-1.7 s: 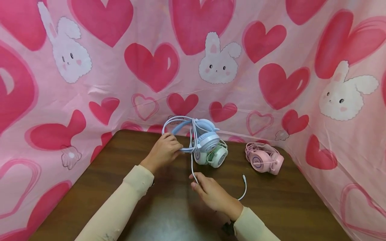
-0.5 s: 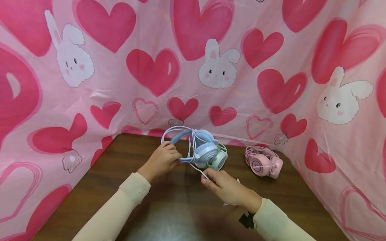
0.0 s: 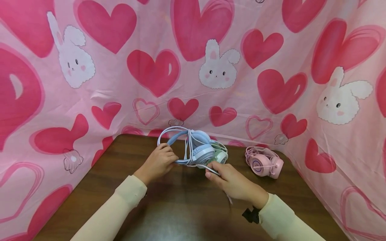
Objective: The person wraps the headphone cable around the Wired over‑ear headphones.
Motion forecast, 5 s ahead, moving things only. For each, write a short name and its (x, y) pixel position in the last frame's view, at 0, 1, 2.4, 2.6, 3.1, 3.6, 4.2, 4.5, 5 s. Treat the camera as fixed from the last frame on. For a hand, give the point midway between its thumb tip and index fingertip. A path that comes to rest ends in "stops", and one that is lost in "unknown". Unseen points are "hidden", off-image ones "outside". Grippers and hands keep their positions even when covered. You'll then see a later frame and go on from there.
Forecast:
light blue wired headphones: (190, 148) (189, 153) (207, 170) (210, 170) (212, 170) (213, 170) (213, 170) (212, 170) (215, 168)
left hand: (177, 162) (174, 169) (187, 188) (190, 189) (192, 190) (193, 188) (191, 186) stops
right hand: (206, 178) (216, 154) (229, 135) (229, 134) (227, 133) (225, 134) (222, 137) (224, 139) (223, 145)

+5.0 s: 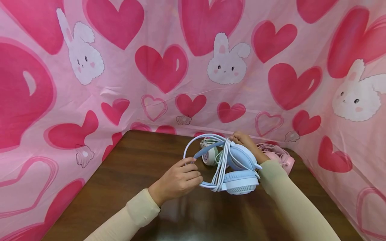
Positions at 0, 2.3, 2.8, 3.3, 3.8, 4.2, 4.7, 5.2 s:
light blue wired headphones: (224, 165) (223, 146) (222, 144) (218, 141) (211, 140) (207, 140) (204, 139) (201, 141)
left hand: (201, 182) (205, 165) (204, 163) (201, 159) (197, 157) (194, 157) (191, 156) (188, 157)
right hand: (232, 143) (223, 162) (213, 169) (204, 175) (199, 184) (199, 185) stops

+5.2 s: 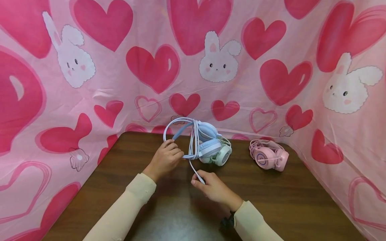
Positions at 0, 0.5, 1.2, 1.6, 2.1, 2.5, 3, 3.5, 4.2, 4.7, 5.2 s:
light blue wired headphones: (195, 140) (193, 143) (195, 149) (199, 153) (201, 154) (201, 155) (203, 160) (205, 165) (206, 166) (201, 166) (198, 165)
left hand: (182, 156) (180, 159) (183, 164) (186, 168) (188, 170) (188, 171) (188, 175) (187, 179) (183, 172) (175, 164) (175, 167)
right hand: (192, 184) (195, 174) (198, 158) (201, 153) (201, 155) (203, 155) (206, 153) (212, 149) (218, 150) (219, 158) (216, 158)

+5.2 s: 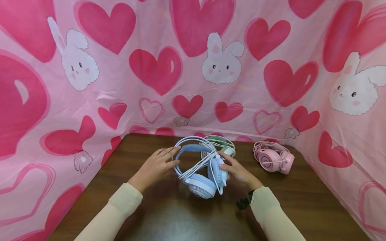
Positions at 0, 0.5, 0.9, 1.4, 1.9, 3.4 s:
light blue wired headphones: (201, 167) (194, 162) (189, 159) (182, 156) (172, 152) (160, 148)
left hand: (177, 169) (172, 163) (173, 163) (166, 160) (155, 152) (144, 146)
right hand: (218, 160) (213, 156) (207, 154) (199, 154) (183, 155) (168, 152)

